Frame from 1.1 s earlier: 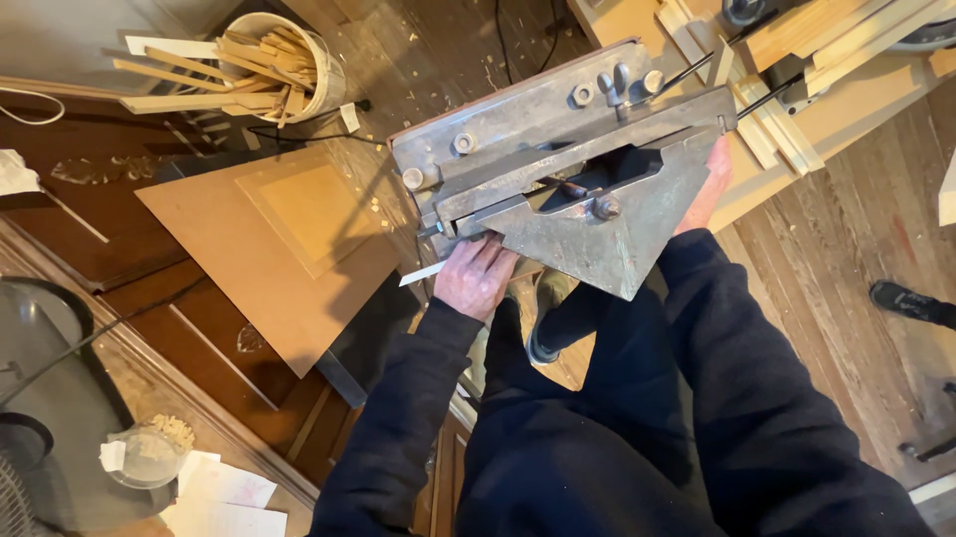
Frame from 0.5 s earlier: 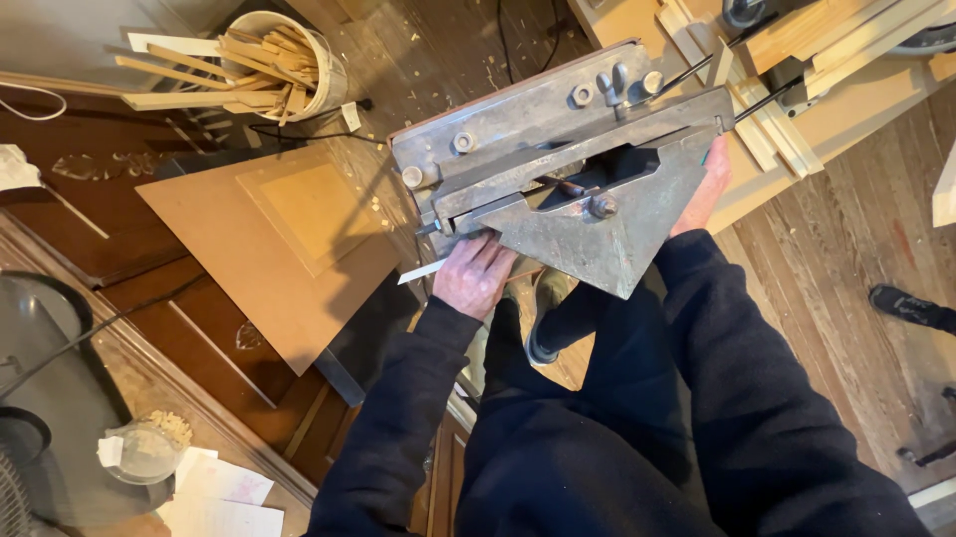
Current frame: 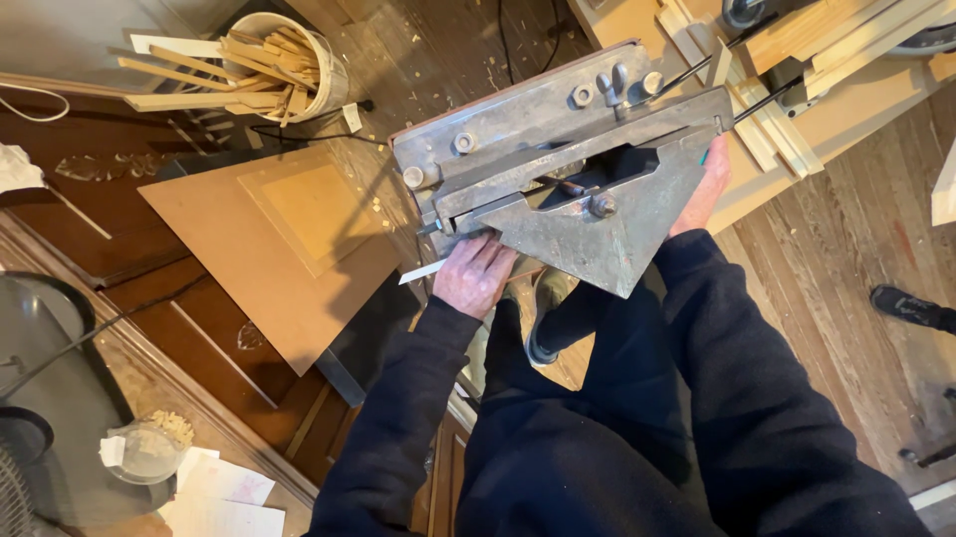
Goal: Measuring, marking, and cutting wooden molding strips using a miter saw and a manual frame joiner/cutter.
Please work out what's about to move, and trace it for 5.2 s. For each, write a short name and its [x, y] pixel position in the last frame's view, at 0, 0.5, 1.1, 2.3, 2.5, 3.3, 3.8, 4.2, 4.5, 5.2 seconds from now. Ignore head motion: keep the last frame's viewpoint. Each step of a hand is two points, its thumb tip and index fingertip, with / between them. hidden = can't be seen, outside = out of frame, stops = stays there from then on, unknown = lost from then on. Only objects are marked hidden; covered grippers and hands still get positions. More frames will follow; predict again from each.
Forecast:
short wooden molding strip: [445, 264] [446, 267] [443, 266] [421, 373] [487, 437] [808, 267] [718, 297] outside outside hidden
short wooden molding strip: hidden hidden hidden [693, 150] [704, 292] [724, 191] [764, 304] outside outside outside
teal pencil: [705, 155] [699, 161] [693, 167] [709, 181] [716, 335] [769, 231] [882, 350] outside outside outside
left hand: [505, 261]/[508, 250] [505, 264]/[512, 249] [502, 267]/[512, 243] [449, 383]/[455, 375] [487, 450]/[465, 441] [784, 327]/[799, 254] [740, 343]/[746, 247] outside outside outside
right hand: [688, 136]/[685, 120] [718, 137]/[685, 122] [677, 161]/[689, 135] [681, 163]/[687, 152] [690, 312]/[700, 287] [684, 287]/[671, 234] [764, 398]/[777, 321] outside outside outside

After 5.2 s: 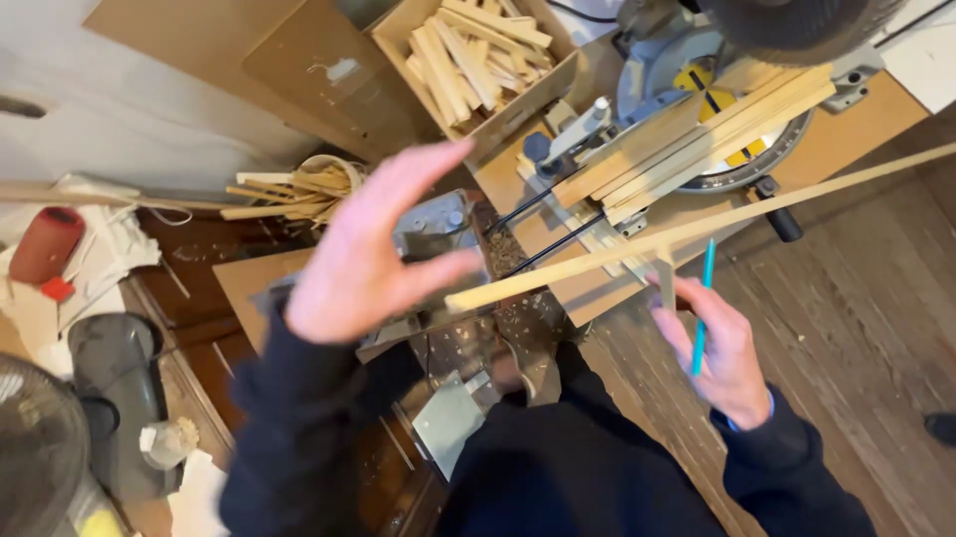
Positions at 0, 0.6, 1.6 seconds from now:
short wooden molding strip: [666, 277] [654, 302] [489, 423]
teal pencil: [704, 307] [705, 350] [597, 437]
long wooden molding strip: [707, 225] [704, 200] [494, 330]
left hand: [480, 259]/[462, 140] [532, 249]/[535, 224] [256, 506]/[299, 483]
right hand: [655, 320]/[657, 281] [675, 339]/[658, 312] [517, 430]/[475, 423]

